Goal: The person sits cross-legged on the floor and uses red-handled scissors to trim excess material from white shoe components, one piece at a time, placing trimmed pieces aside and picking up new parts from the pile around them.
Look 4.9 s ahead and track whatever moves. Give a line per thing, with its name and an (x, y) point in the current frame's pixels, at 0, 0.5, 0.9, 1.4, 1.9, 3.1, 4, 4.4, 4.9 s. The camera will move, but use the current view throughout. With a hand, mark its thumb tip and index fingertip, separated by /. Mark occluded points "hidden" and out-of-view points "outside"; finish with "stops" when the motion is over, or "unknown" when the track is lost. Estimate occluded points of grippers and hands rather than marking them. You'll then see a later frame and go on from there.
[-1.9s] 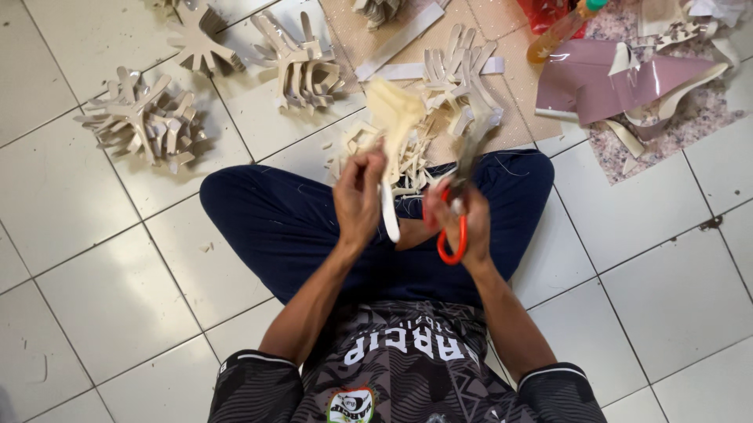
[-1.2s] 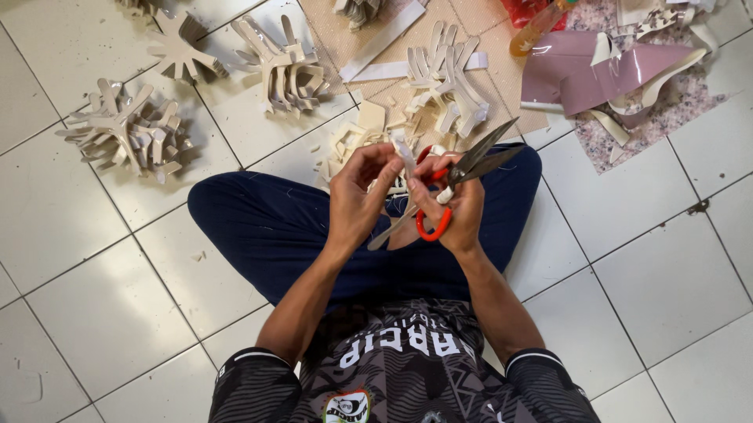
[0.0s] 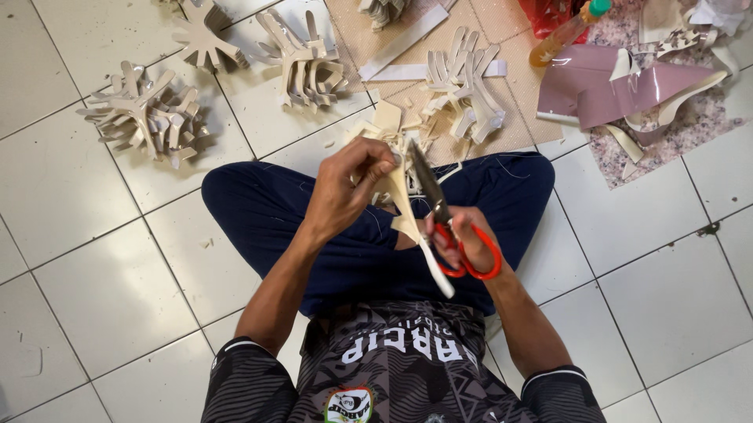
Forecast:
red-handled scissors: (444, 216) (445, 191) (443, 186) (417, 221) (417, 217) (420, 211) (414, 222) (414, 225) (412, 217)
white branched sandal strap piece: (406, 206) (419, 155) (330, 152) (330, 157) (357, 176) (331, 157) (368, 135) (368, 138) (383, 151)
left hand: (390, 167)/(391, 161) (370, 171)/(351, 158) (356, 150)/(349, 142) (360, 158)/(352, 131) (376, 170)/(370, 157) (351, 170)/(367, 156) (353, 168)/(358, 140) (358, 173)/(363, 141) (379, 180)/(375, 135)
right hand: (463, 215)/(430, 234) (414, 195)/(430, 176) (422, 190)/(423, 178) (417, 223)/(406, 235) (402, 218)/(392, 213) (418, 223)/(406, 222) (411, 233)/(404, 234) (409, 234)/(410, 242) (415, 219)/(401, 230)

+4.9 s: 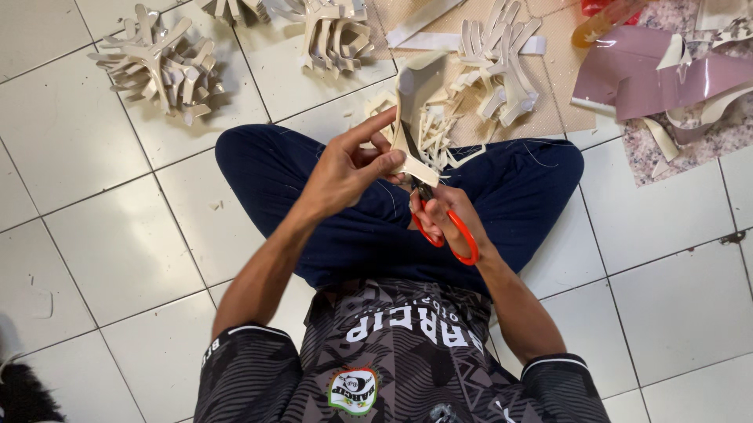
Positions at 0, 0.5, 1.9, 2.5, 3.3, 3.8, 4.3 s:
white branched sandal strap piece: (405, 127) (395, 139) (440, 167) (380, 170) (367, 132) (377, 140) (396, 155)
left hand: (398, 158)/(398, 109) (398, 148)/(383, 91) (409, 148)/(402, 148) (379, 130)/(373, 124) (375, 138)/(372, 106) (386, 140)/(378, 130) (397, 146)/(391, 146)
right hand: (432, 203)/(414, 212) (423, 207)/(413, 221) (436, 197)/(412, 198) (438, 206)/(420, 204) (429, 224)/(415, 219) (429, 218)/(427, 227) (440, 211)/(428, 224)

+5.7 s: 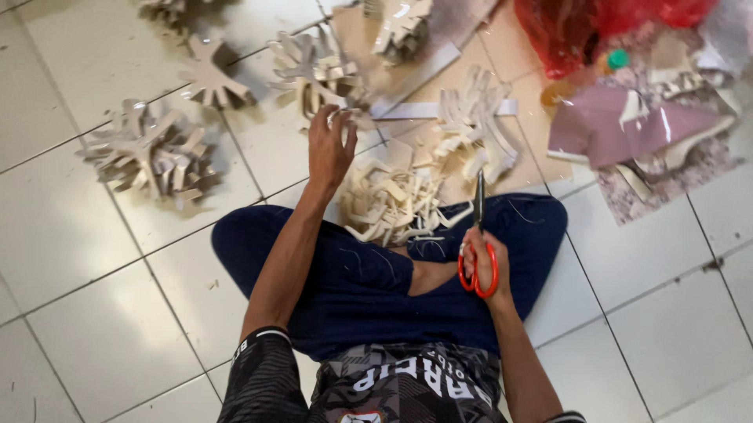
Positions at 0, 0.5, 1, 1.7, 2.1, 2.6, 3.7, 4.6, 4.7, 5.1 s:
red-handled scissors: (478, 233) (514, 230) (505, 224) (449, 255) (498, 226) (470, 200) (469, 217) (458, 215) stops
white branched sandal strap piece: hidden (466, 144) (461, 140) (398, 195) (438, 225) (397, 185) (421, 202) (407, 192) (404, 191) (410, 194)
left hand: (357, 120)/(351, 103) (496, 153)/(507, 144) (464, 142)/(465, 135) (411, 197)/(407, 190) (420, 228)/(424, 217) (362, 209)/(354, 190) (411, 246)/(415, 238) (412, 229)/(400, 210) (414, 222)/(403, 207) (414, 228)/(411, 219)
right hand: (474, 229)/(466, 243) (508, 220)/(496, 229) (498, 218)/(484, 226) (472, 254)/(431, 265) (460, 240)/(469, 228) (435, 203)/(454, 185) (432, 238)/(443, 217) (424, 229)/(436, 212) (423, 233)/(436, 216) (427, 230)/(442, 214)

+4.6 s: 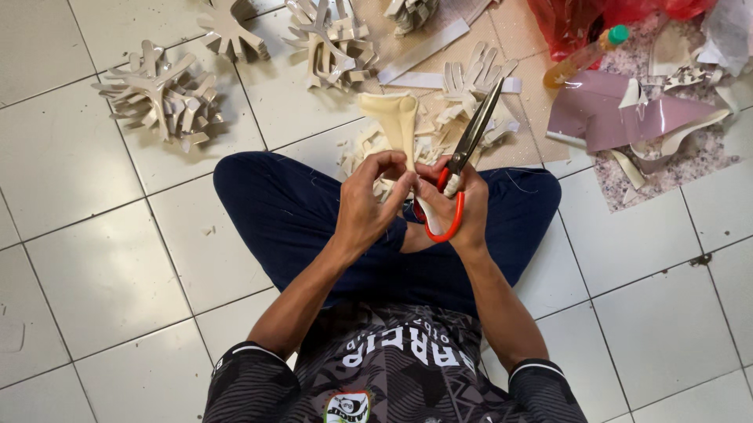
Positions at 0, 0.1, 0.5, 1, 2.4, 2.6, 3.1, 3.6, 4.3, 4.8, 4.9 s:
red-handled scissors: (453, 172) (452, 174) (457, 172) (467, 178) (415, 229) (468, 213) (469, 179) (453, 192) (429, 229) (431, 218) (440, 211)
white branched sandal strap piece: (406, 147) (403, 145) (409, 147) (393, 129) (372, 138) (379, 148) (419, 200) (410, 202) (396, 205) (400, 207) (412, 195)
left hand: (408, 178)/(397, 159) (410, 170)/(400, 156) (409, 175)/(407, 164) (387, 156)/(382, 151) (375, 162)/(374, 162) (374, 171)/(376, 172) (395, 192)/(408, 194) (402, 173)/(400, 166) (385, 161)/(383, 154) (384, 166)/(381, 160) (359, 155)/(355, 154)
right hand: (419, 182)/(432, 168) (418, 186)/(432, 171) (422, 183)/(437, 169) (437, 184)/(457, 165) (431, 223)/(405, 249) (464, 219)/(450, 211) (427, 184)/(448, 171) (416, 197)/(438, 186) (451, 231)/(412, 244) (411, 242)/(418, 228) (410, 228)/(420, 213)

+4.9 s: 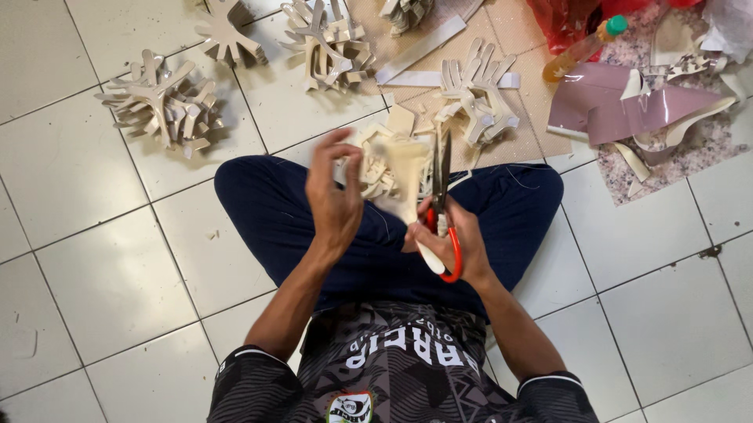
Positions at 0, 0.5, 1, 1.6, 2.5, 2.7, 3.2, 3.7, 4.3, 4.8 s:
red-handled scissors: (440, 209) (460, 190) (419, 228) (423, 219) (431, 222) (430, 220) (423, 227) (418, 228) (419, 221) (411, 221)
white branched sandal strap piece: (412, 194) (349, 169) (343, 159) (368, 180) (351, 147) (369, 131) (380, 137) (386, 142) (394, 156) (386, 164)
left hand: (357, 155)/(353, 155) (378, 168)/(382, 138) (373, 162)/(366, 142) (390, 174)/(387, 164) (367, 165)/(374, 154) (360, 159)/(358, 141) (373, 172)/(360, 159) (375, 176)/(373, 149) (391, 183)/(385, 155) (379, 160)/(374, 144)
right hand: (411, 227)/(420, 212) (437, 196)/(450, 178) (423, 231)/(407, 240) (422, 227)/(400, 223) (436, 224)/(424, 238) (423, 225)/(416, 225) (416, 238)/(415, 245) (410, 240)/(412, 249) (424, 223)/(402, 234) (415, 233)/(399, 238)

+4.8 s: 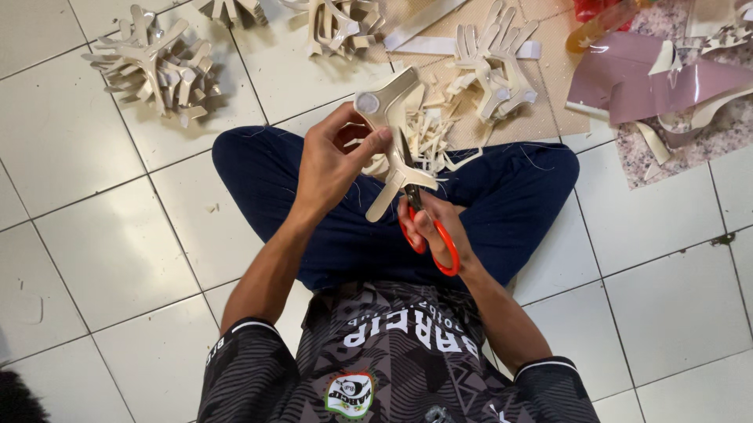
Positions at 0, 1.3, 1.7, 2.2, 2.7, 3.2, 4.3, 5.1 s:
red-handled scissors: (416, 202) (430, 192) (428, 194) (430, 193) (442, 193) (435, 211) (444, 199) (451, 200)
white branched sandal strap piece: (393, 141) (431, 163) (428, 168) (367, 172) (359, 134) (366, 145) (383, 168) (377, 168)
left hand: (386, 137)/(381, 119) (403, 151)/(395, 149) (406, 152)/(400, 148) (373, 136)/(367, 134) (376, 138)/(370, 128) (383, 156)/(373, 147) (385, 156)/(386, 149) (387, 162)/(370, 119)
right hand: (421, 216)/(404, 218) (433, 200)/(413, 189) (429, 197)/(415, 194) (432, 205)/(417, 206) (441, 203)/(425, 205) (431, 224)/(433, 230) (426, 218)/(434, 210) (423, 217)/(451, 188)

